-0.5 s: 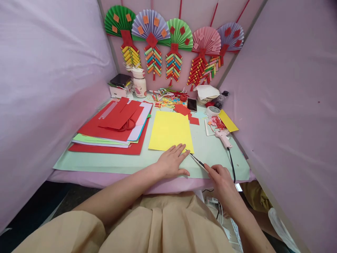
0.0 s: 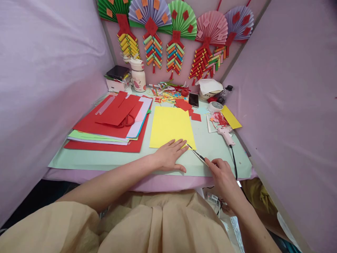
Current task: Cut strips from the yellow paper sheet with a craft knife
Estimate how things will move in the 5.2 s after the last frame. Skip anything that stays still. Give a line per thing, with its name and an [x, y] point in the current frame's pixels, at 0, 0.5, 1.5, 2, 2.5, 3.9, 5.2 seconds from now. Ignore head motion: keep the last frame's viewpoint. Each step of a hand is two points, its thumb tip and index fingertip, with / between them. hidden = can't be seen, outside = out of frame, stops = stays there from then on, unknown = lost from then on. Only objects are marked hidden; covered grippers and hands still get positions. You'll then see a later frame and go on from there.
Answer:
craft knife: [201, 157] [199, 160] [194, 152] [190, 153] [190, 152] [185, 157] [180, 157]
left hand: [187, 172]/[188, 147] [187, 173]/[188, 146] [184, 166]/[180, 141] stops
right hand: [215, 169]/[204, 159] [212, 173]/[201, 162] [208, 162]/[197, 153] [203, 166]/[193, 153] [199, 163]/[191, 154] [194, 167]/[187, 158] [187, 165]/[181, 158]

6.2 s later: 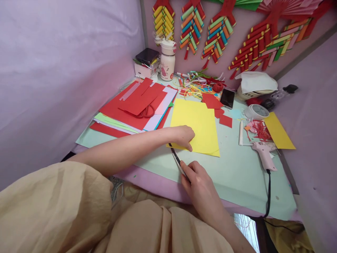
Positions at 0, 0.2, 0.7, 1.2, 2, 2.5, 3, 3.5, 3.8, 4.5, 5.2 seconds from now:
craft knife: [179, 162] [178, 162] [185, 175] [218, 129] [217, 128] [217, 128] [215, 127] [227, 127] [231, 130] stops
thin yellow paper strip: [201, 153] [201, 153] [201, 153] [194, 150] [205, 84] hidden hidden hidden hidden hidden hidden
left hand: [191, 151]/[186, 144] [191, 151]/[186, 143] [190, 150]/[185, 144] [190, 133]/[188, 133] [188, 135]/[190, 132] [187, 137]/[190, 133] [194, 153]/[196, 138] [191, 153]/[194, 138] [191, 149]/[192, 139] [190, 154]/[186, 139] [189, 142]/[179, 141]
right hand: [186, 174]/[179, 163] [186, 176]/[179, 166] [199, 189]/[187, 179] [224, 135]/[220, 130] [214, 82]/[213, 86] [208, 95]/[209, 94] [216, 134]/[219, 130] [228, 130]/[229, 129] [208, 154]/[207, 147] [204, 150]/[206, 151] [204, 147]/[208, 149]

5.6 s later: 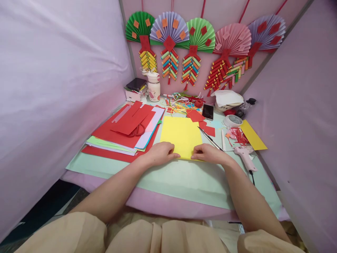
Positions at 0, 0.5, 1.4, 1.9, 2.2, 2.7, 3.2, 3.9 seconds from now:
left hand: [179, 155]/[171, 155] [178, 155]/[169, 155] [176, 156]/[171, 157] [176, 157]/[170, 158] [177, 157]/[170, 159] [174, 161]/[170, 160] [174, 161]/[174, 163] [171, 160]/[169, 162]
right hand: [191, 157]/[198, 158] [191, 158]/[197, 158] [193, 159]/[194, 161] [193, 161]/[196, 162] [189, 159]/[193, 160] [182, 159]/[186, 160] [183, 160]/[184, 161] [176, 158]/[179, 162]

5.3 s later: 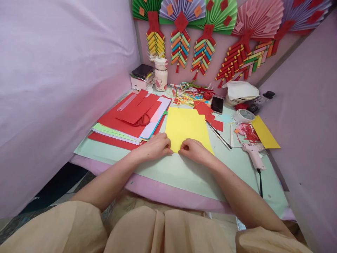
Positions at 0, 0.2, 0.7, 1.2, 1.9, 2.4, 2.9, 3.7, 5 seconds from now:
left hand: [172, 151]/[168, 151] [167, 151]/[165, 151] [168, 149]/[165, 151] [168, 148]/[164, 150] [167, 148]/[164, 149] [163, 143]/[162, 145] [165, 148]/[161, 149] [163, 148]/[161, 148] [160, 151]/[163, 154]
right hand: [182, 151]/[184, 153] [182, 151]/[184, 153] [175, 150]/[182, 152] [175, 149]/[182, 152] [176, 150]/[182, 152] [172, 150]/[179, 151] stops

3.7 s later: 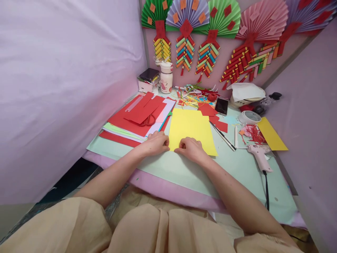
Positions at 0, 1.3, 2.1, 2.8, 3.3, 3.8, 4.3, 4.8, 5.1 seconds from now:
left hand: [167, 147]/[166, 148] [165, 150]/[167, 153] [169, 150]/[172, 154] [170, 151]/[176, 155] [177, 162]/[183, 155] [182, 172]/[183, 153] [185, 171]/[184, 153] [187, 172]/[185, 154] [185, 170]/[182, 155]
right hand: [176, 150]/[183, 151] [176, 149]/[183, 151] [177, 149]/[183, 151] [186, 152]/[187, 152] [189, 154]/[192, 155] [190, 152]/[193, 154] stops

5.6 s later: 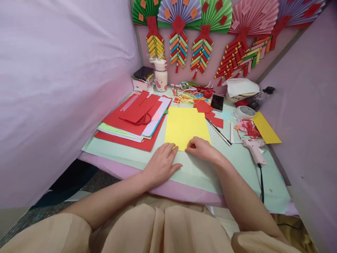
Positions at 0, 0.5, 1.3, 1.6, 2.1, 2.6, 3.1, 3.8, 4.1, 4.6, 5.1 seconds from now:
left hand: [182, 164]/[179, 150] [191, 172]/[188, 152] [192, 173]/[188, 151] [195, 173]/[188, 151] [198, 174]/[192, 150] [202, 174]/[193, 150] [207, 174]/[197, 150] [207, 173]/[199, 151] [208, 174]/[199, 152] [209, 174]/[202, 151] [213, 174]/[203, 152]
right hand: [187, 150]/[190, 152] [199, 152]/[201, 152] [199, 151]/[203, 153] [200, 150]/[204, 153] [201, 150]/[207, 153] [204, 150]/[208, 154] [205, 150]/[209, 153] [211, 152]/[214, 154] [211, 150]/[213, 152] [207, 151]/[210, 153] [210, 150]/[213, 154]

